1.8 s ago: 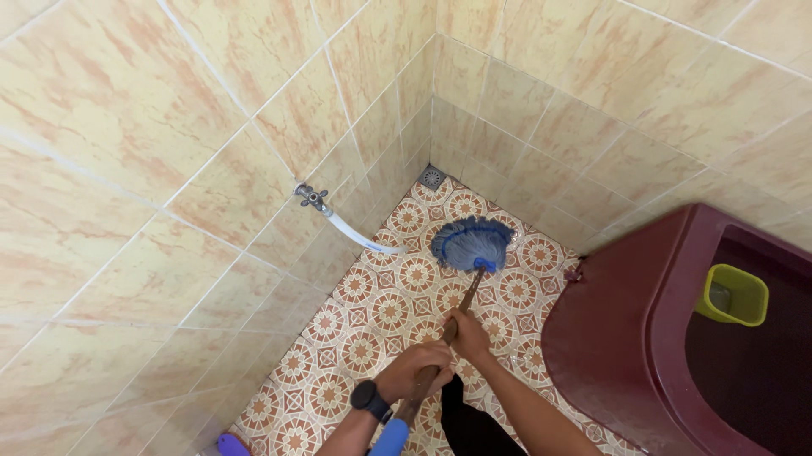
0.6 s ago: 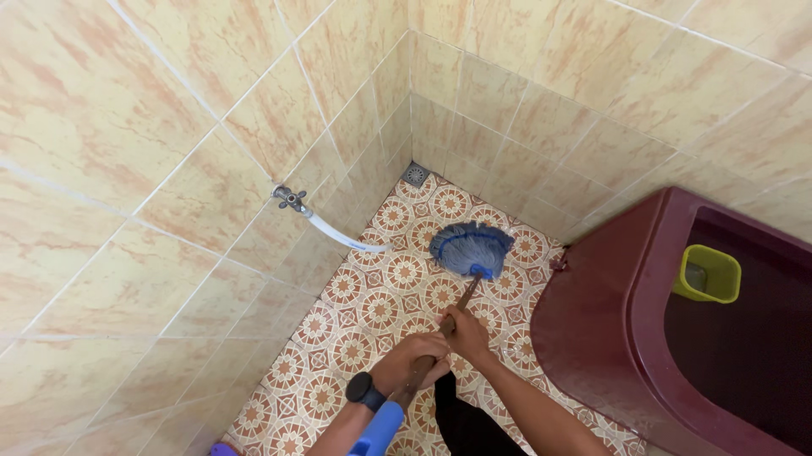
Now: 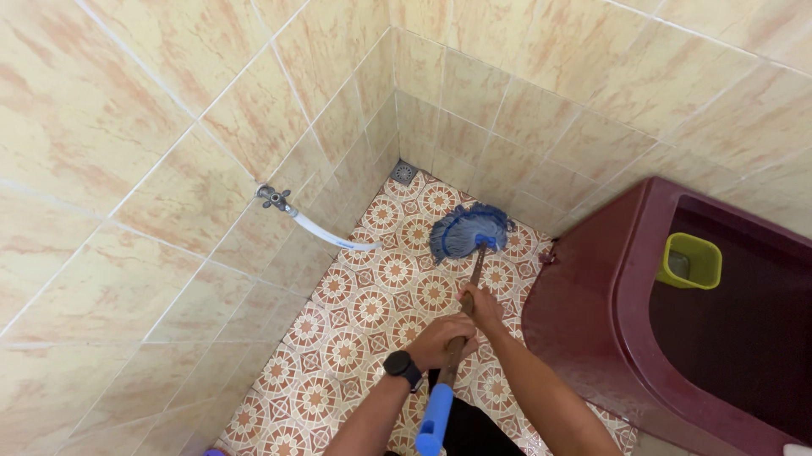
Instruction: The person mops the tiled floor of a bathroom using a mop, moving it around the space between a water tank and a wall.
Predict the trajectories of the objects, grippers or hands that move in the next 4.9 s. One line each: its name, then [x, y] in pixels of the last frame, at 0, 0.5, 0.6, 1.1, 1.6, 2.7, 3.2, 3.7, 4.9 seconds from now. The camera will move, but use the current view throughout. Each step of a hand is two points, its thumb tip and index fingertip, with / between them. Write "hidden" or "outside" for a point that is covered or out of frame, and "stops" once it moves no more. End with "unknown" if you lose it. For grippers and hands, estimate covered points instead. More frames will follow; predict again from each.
blue string mop with brown handle: [476, 275] [463, 299] [461, 304] [480, 285] [482, 292] [498, 295] [492, 269] [491, 291] [494, 270]
left hand: [477, 346]/[462, 346] [444, 370]/[429, 371] [438, 365]/[424, 368] [467, 352]/[454, 352] [461, 357]/[448, 359] [486, 371]/[470, 365] [488, 344]/[479, 350] [472, 335]/[463, 343] [490, 325]/[480, 329]
right hand: [455, 297]/[462, 296] [434, 324]/[444, 323] [435, 328]/[438, 321] [457, 311]/[461, 306] [450, 319]/[456, 313] [466, 325]/[471, 318] [469, 294]/[468, 290] [463, 310]/[464, 308] [471, 297]/[474, 278]

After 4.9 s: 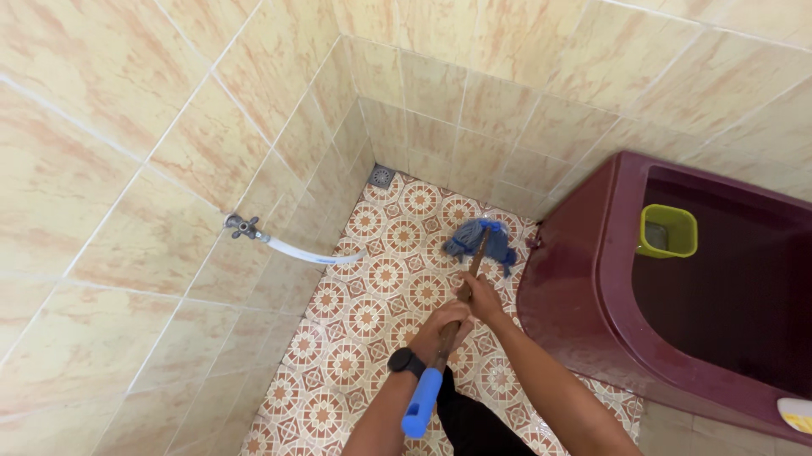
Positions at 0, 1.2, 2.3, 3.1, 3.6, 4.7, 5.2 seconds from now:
blue string mop with brown handle: [475, 265] [478, 288] [470, 313] [441, 356] [433, 369] [427, 436] [431, 440]
left hand: [473, 322]/[463, 328] [463, 347]/[453, 351] [456, 384]/[447, 390] [420, 443]/[406, 449] outside outside outside
right hand: [458, 293]/[459, 274] [449, 308]/[457, 310] [440, 338]/[448, 337] [423, 374]/[422, 374] [408, 389]/[418, 390] [389, 444]/[399, 449] [397, 436]/[403, 438]

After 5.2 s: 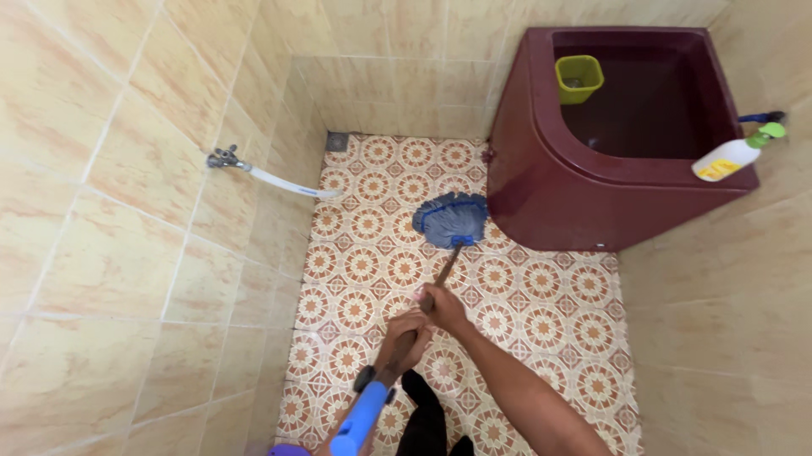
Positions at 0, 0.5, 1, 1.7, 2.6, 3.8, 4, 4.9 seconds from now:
blue string mop with brown handle: [444, 274] [442, 285] [450, 272] [450, 294] [475, 308] [510, 315] [517, 306] [533, 335]
left hand: [427, 331]/[423, 337] [428, 349]/[426, 357] [440, 328]/[433, 338] [424, 351]/[416, 361] [439, 346]/[432, 355] [493, 364]/[480, 368] [502, 357]/[488, 362] [522, 385]/[522, 375]
right hand: [417, 297]/[423, 299] [412, 309]/[420, 319] [432, 303]/[433, 300] [420, 315]/[425, 318] [438, 323]/[443, 324] [475, 321]/[479, 327] [480, 314]/[487, 320] [485, 336]/[490, 338]

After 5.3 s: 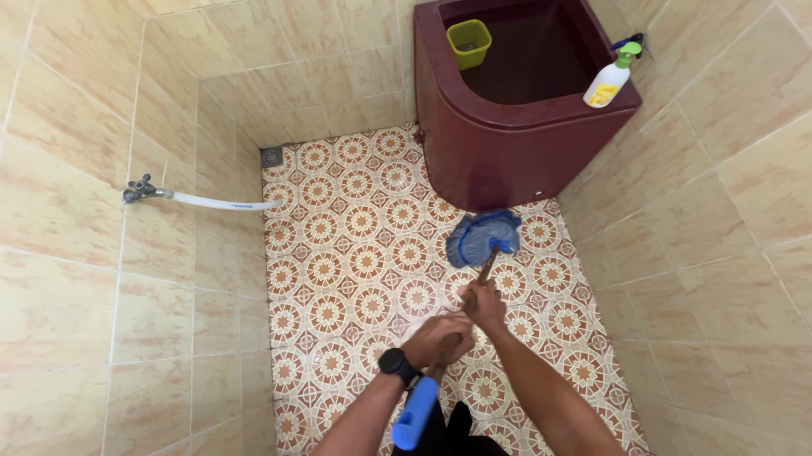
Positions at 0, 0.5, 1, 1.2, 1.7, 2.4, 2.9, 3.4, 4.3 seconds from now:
blue string mop with brown handle: [485, 271] [497, 294] [507, 277] [511, 278] [516, 282] [526, 277] [562, 285] [565, 271] [567, 289]
left hand: [474, 343]/[465, 340] [475, 344]/[470, 339] [494, 349]/[487, 343] [489, 345]/[484, 342] [492, 328]/[492, 314] [503, 341]/[497, 339] [578, 330]/[562, 327] [569, 327]/[562, 327] [564, 315]/[553, 318]
right hand: [460, 298]/[468, 291] [468, 308]/[471, 307] [478, 294]/[488, 298] [478, 301]/[486, 300] [479, 298]/[484, 296] [490, 299]/[498, 299] [522, 308]/[527, 296] [522, 291]/[531, 289] [526, 300]/[530, 298]

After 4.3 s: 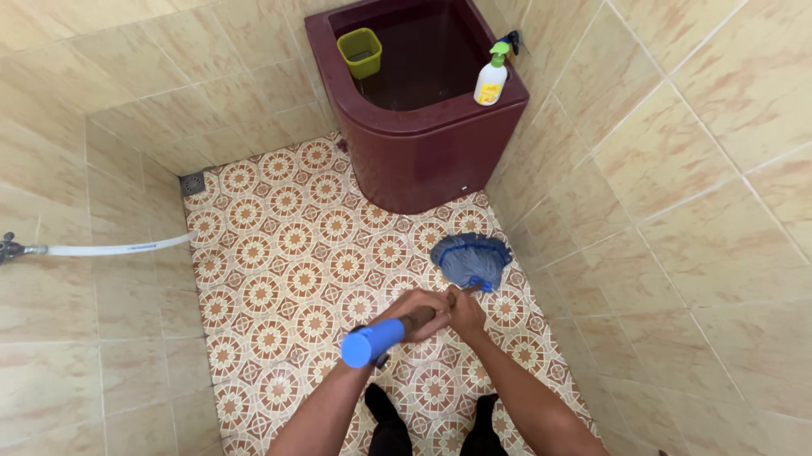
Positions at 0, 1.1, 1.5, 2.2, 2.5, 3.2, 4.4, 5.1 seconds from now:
blue string mop with brown handle: [468, 290] [498, 309] [504, 320] [496, 314] [486, 307] [477, 293] [414, 276] [400, 271]
left hand: [451, 319]/[440, 324] [487, 357]/[479, 358] [492, 379]/[483, 382] [483, 377]/[469, 376] [476, 354]/[469, 356] [461, 348]/[456, 361] [395, 335]/[395, 343] [366, 294]/[366, 304]
right hand: [443, 304]/[448, 301] [468, 317]/[469, 317] [476, 327]/[479, 323] [468, 329]/[474, 328] [457, 321]/[463, 309] [451, 304]/[460, 309] [395, 296]/[404, 303] [379, 288]/[390, 290]

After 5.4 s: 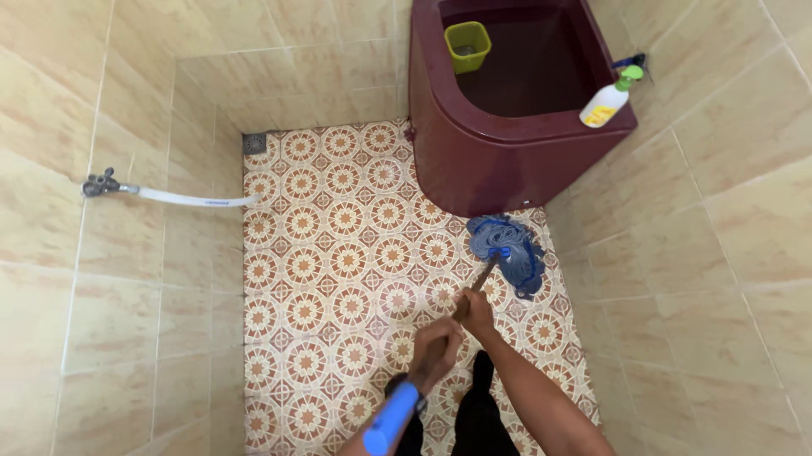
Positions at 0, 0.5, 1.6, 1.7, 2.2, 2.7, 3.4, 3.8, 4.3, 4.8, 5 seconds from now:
blue string mop with brown handle: [481, 279] [456, 283] [439, 287] [439, 288] [431, 264] [426, 272] [421, 263] [432, 271] [423, 254] [425, 245] [419, 236]
left hand: [458, 331]/[460, 337] [428, 287]/[428, 297] [408, 289]/[408, 304] [412, 287]/[410, 306] [426, 320]/[430, 329] [389, 301]/[399, 316] [427, 316]/[435, 322] [404, 297]/[415, 314] [447, 311]/[452, 319] [468, 289]/[456, 287] [454, 270]/[448, 282]
right hand: [454, 297]/[460, 299] [422, 292]/[427, 292] [404, 300]/[408, 297] [405, 303]/[409, 298] [415, 294]/[417, 293] [402, 297]/[401, 296] [415, 294]/[421, 289] [412, 295]/[413, 294] [419, 283]/[424, 281] [419, 266]/[417, 264] [408, 249]/[410, 257]

